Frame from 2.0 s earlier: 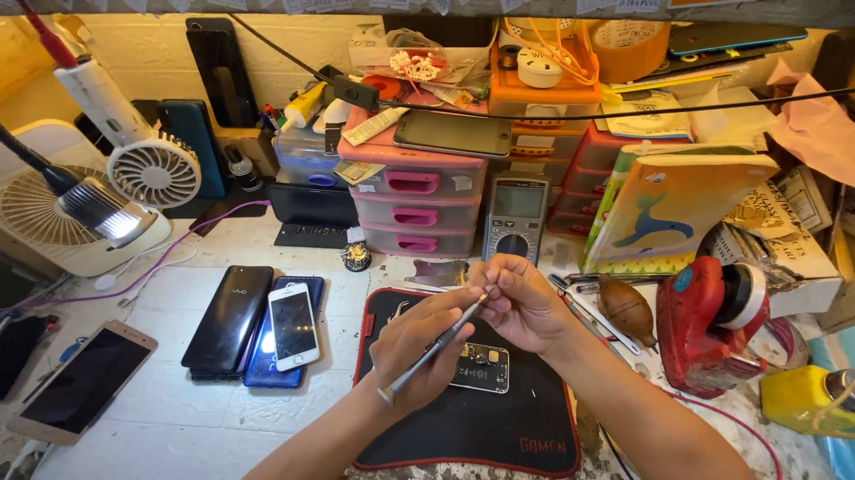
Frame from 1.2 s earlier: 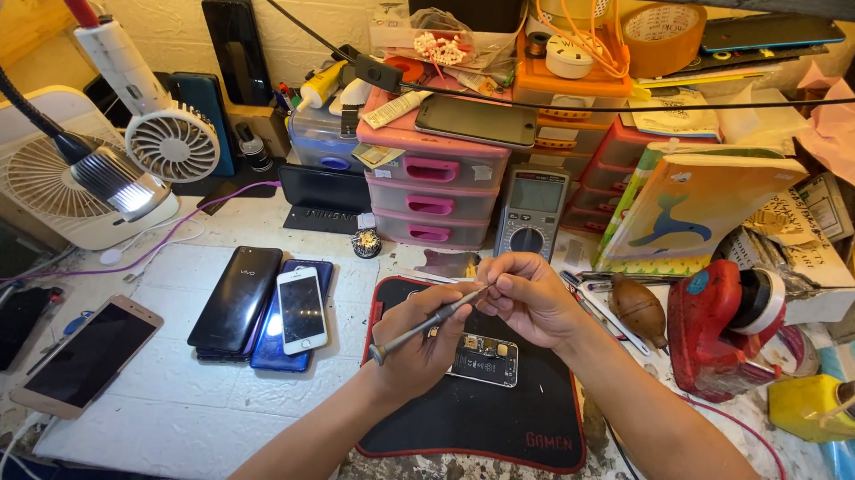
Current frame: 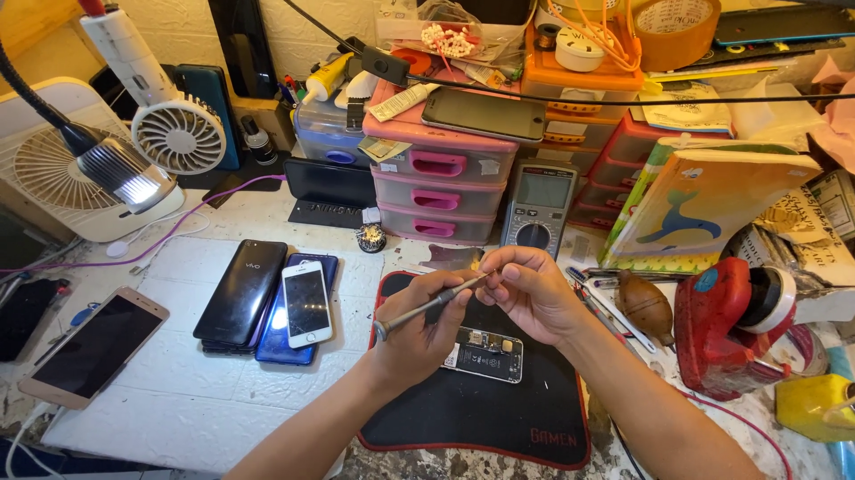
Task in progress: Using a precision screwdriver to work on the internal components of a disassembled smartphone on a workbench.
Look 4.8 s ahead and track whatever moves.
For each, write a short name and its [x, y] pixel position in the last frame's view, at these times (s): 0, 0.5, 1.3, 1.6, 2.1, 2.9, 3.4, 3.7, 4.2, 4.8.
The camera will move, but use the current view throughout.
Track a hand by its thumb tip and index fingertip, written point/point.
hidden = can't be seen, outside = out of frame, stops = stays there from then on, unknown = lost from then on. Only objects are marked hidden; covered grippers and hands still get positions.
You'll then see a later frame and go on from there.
silver precision screwdriver: [432, 304] [427, 297] [425, 297] [426, 296] [368, 272] [414, 248] [425, 270] stops
opened smartphone with exposed internals: [481, 353] [481, 353] [481, 353] [481, 353] [481, 353] [464, 321] [462, 306] stops
left hand: [465, 291]/[458, 283] [457, 284]/[452, 275] [459, 283]/[454, 277] [458, 284]/[453, 277] [407, 247]/[409, 248] [424, 266]/[393, 207] [438, 275]/[428, 244] stops
right hand: [505, 267]/[483, 266] [498, 268]/[482, 264] [491, 270]/[480, 266] [496, 266]/[480, 265] [464, 286]/[458, 284] [459, 346]/[458, 292] [443, 320]/[463, 273] [441, 315]/[463, 270] stops

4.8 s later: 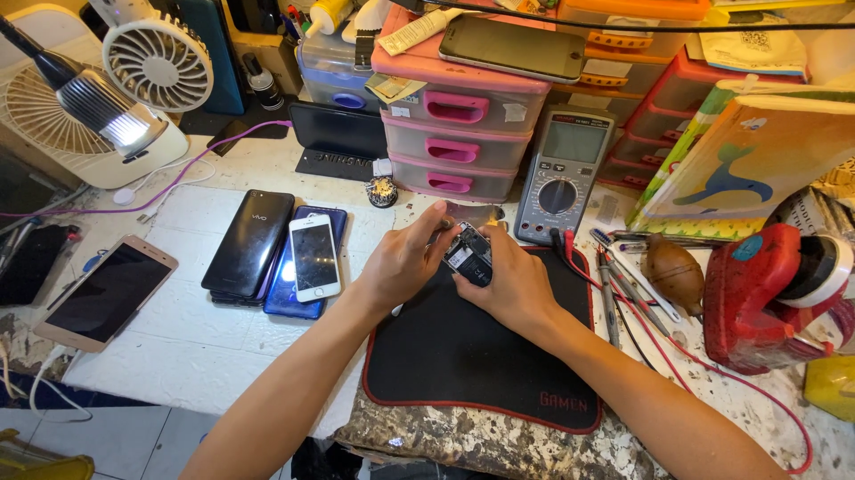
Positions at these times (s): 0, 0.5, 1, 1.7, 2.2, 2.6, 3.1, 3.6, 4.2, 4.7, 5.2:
silver precision screwdriver: [448, 225] [451, 224] [452, 226] [457, 226] [458, 226] [458, 226] [458, 227] [472, 239] [478, 253] hidden hidden
opened smartphone with exposed internals: [478, 261] [479, 262] [479, 262] [482, 262] [483, 263] [484, 263] [484, 263] [490, 282] [496, 298] [484, 303] [475, 302]
left hand: [451, 234]/[442, 206] [451, 234]/[444, 207] [453, 236]/[448, 208] [458, 238]/[461, 207] [461, 235]/[464, 206] [461, 234]/[463, 206] [459, 237]/[462, 208] [469, 251]/[480, 215] [458, 269]/[490, 217] [440, 269]/[463, 197] [414, 216]/[424, 179]
right hand: [456, 274]/[480, 228] [456, 275]/[481, 228] [456, 276]/[480, 228] [457, 276]/[480, 230] [457, 277]/[478, 231] [458, 278]/[479, 231] [458, 278]/[478, 231] [477, 310]/[478, 263] [480, 310]/[491, 269] [463, 271]/[452, 255] [450, 278]/[441, 248]

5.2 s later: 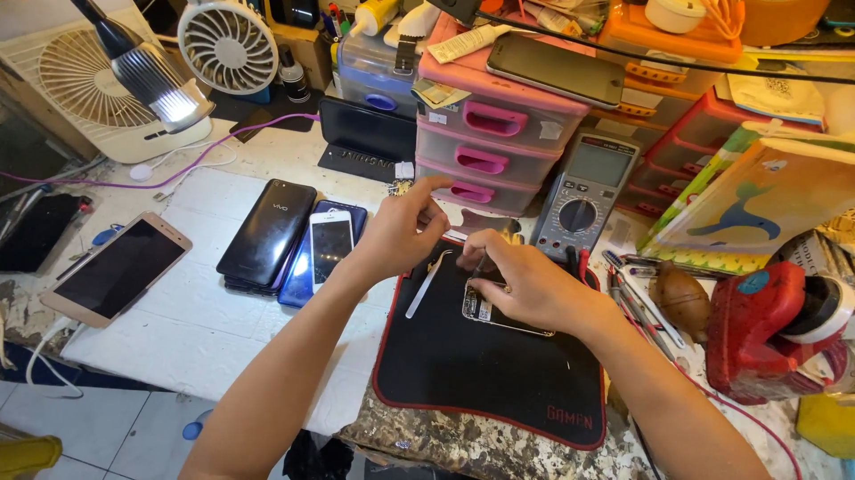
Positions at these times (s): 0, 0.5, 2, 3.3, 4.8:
silver precision screwdriver: hidden hidden [464, 219] [429, 219] [453, 311]
opened smartphone with exposed internals: [508, 308] [509, 308] [509, 306] [509, 309] [535, 351]
left hand: [440, 220]/[453, 185] [441, 238]/[446, 235] [455, 253]/[451, 258] [449, 226]/[452, 224] [442, 337]/[425, 332]
right hand: [471, 284]/[465, 254] [474, 272]/[467, 249] [493, 282]/[498, 227] [499, 335]/[501, 284] [516, 372]/[513, 302]

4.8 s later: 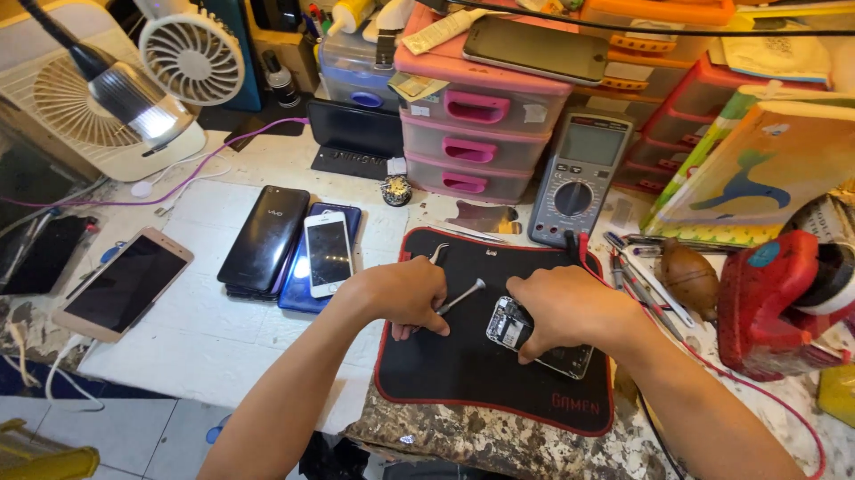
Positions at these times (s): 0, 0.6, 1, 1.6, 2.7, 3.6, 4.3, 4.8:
opened smartphone with exposed internals: [537, 339] [538, 307] stops
curved metal tweezers: [430, 264] [434, 277] [456, 256] [480, 278] [485, 278] [492, 277] stops
left hand: [441, 329]/[424, 326] [431, 277]/[418, 279] [450, 271]/[445, 270] [475, 284]/[478, 280] [475, 278]/[473, 284] stops
right hand: [517, 360]/[513, 291] [521, 331]/[514, 267] [516, 324]/[513, 265] [518, 328]/[512, 273] stops

